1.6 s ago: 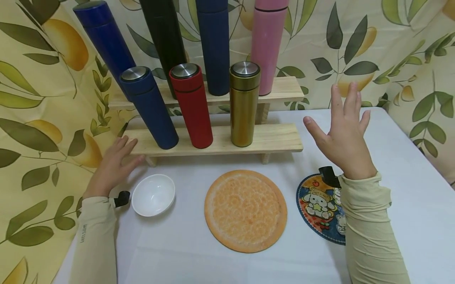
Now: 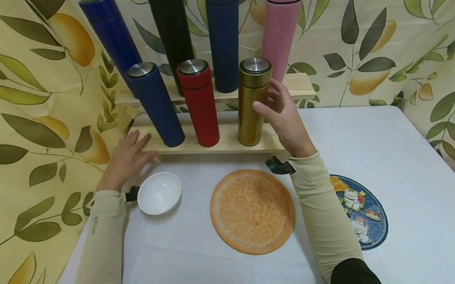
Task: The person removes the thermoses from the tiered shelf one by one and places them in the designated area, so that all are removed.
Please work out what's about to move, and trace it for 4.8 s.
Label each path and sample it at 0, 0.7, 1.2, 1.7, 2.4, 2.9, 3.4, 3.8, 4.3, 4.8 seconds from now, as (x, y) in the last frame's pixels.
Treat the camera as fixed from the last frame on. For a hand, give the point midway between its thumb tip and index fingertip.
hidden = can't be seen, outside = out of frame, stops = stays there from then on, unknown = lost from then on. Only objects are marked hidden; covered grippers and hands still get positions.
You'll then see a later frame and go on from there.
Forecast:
gold thermos: (252, 103) (252, 104) (252, 103) (254, 103) (285, 91) (316, 83) (336, 82) (349, 81) (348, 81) (341, 85)
right hand: (267, 91) (252, 101) (252, 101) (254, 100) (282, 89) (310, 83) (331, 80) (344, 78) (347, 78) (343, 80)

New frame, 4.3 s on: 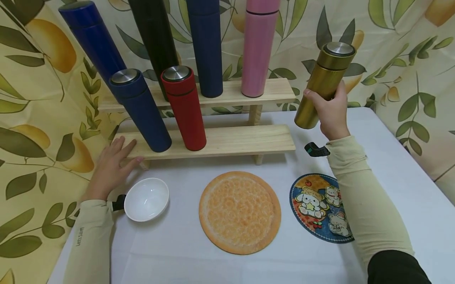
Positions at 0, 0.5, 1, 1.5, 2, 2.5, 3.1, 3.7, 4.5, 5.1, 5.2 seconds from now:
gold thermos: (323, 86) (318, 89) (314, 88) (308, 92) stops
right hand: (322, 83) (320, 85) (315, 85) (311, 88) (311, 91) (307, 105) (331, 85) (350, 59) (282, 59) (243, 74) (232, 79)

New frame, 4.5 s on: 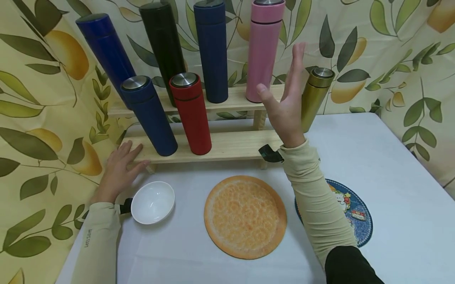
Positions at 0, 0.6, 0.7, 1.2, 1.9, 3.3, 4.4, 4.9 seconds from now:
red thermos: (193, 115) (193, 115) (193, 115) (193, 115) (193, 115) (192, 114) (214, 97) (245, 84)
right hand: (286, 65) (248, 80) (238, 85) (215, 99) (205, 107) (200, 116) (220, 103) (248, 90)

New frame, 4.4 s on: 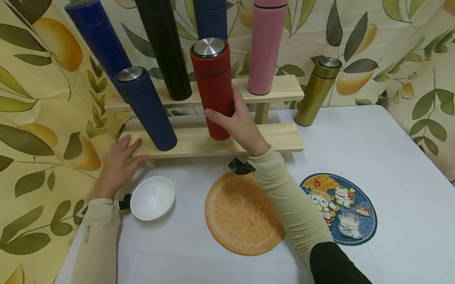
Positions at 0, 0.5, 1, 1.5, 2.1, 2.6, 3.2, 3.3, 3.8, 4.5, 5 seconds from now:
red thermos: (215, 90) (249, 76) (293, 65) (325, 64) (366, 65) (376, 74) (368, 75) (367, 75) (358, 80) (349, 85) (346, 86)
right hand: (221, 96) (251, 83) (288, 74) (317, 71) (353, 70) (367, 74) (362, 72) (362, 73) (357, 78) (349, 81) (347, 85)

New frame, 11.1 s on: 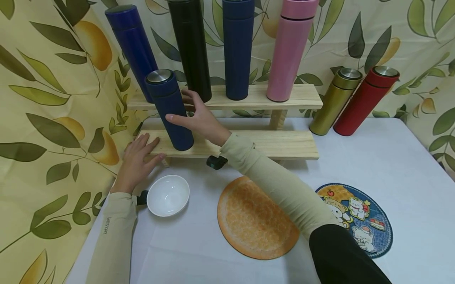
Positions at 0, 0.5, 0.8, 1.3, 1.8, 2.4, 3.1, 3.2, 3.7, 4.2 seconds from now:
navy thermos with silver top: (171, 110) (171, 111) (171, 111) (171, 111) (174, 112) (191, 107) (231, 91) (238, 89) (283, 81) (329, 81)
right hand: (185, 102) (176, 104) (175, 105) (175, 106) (179, 109) (192, 107) (224, 97) (230, 96) (268, 88) (306, 88)

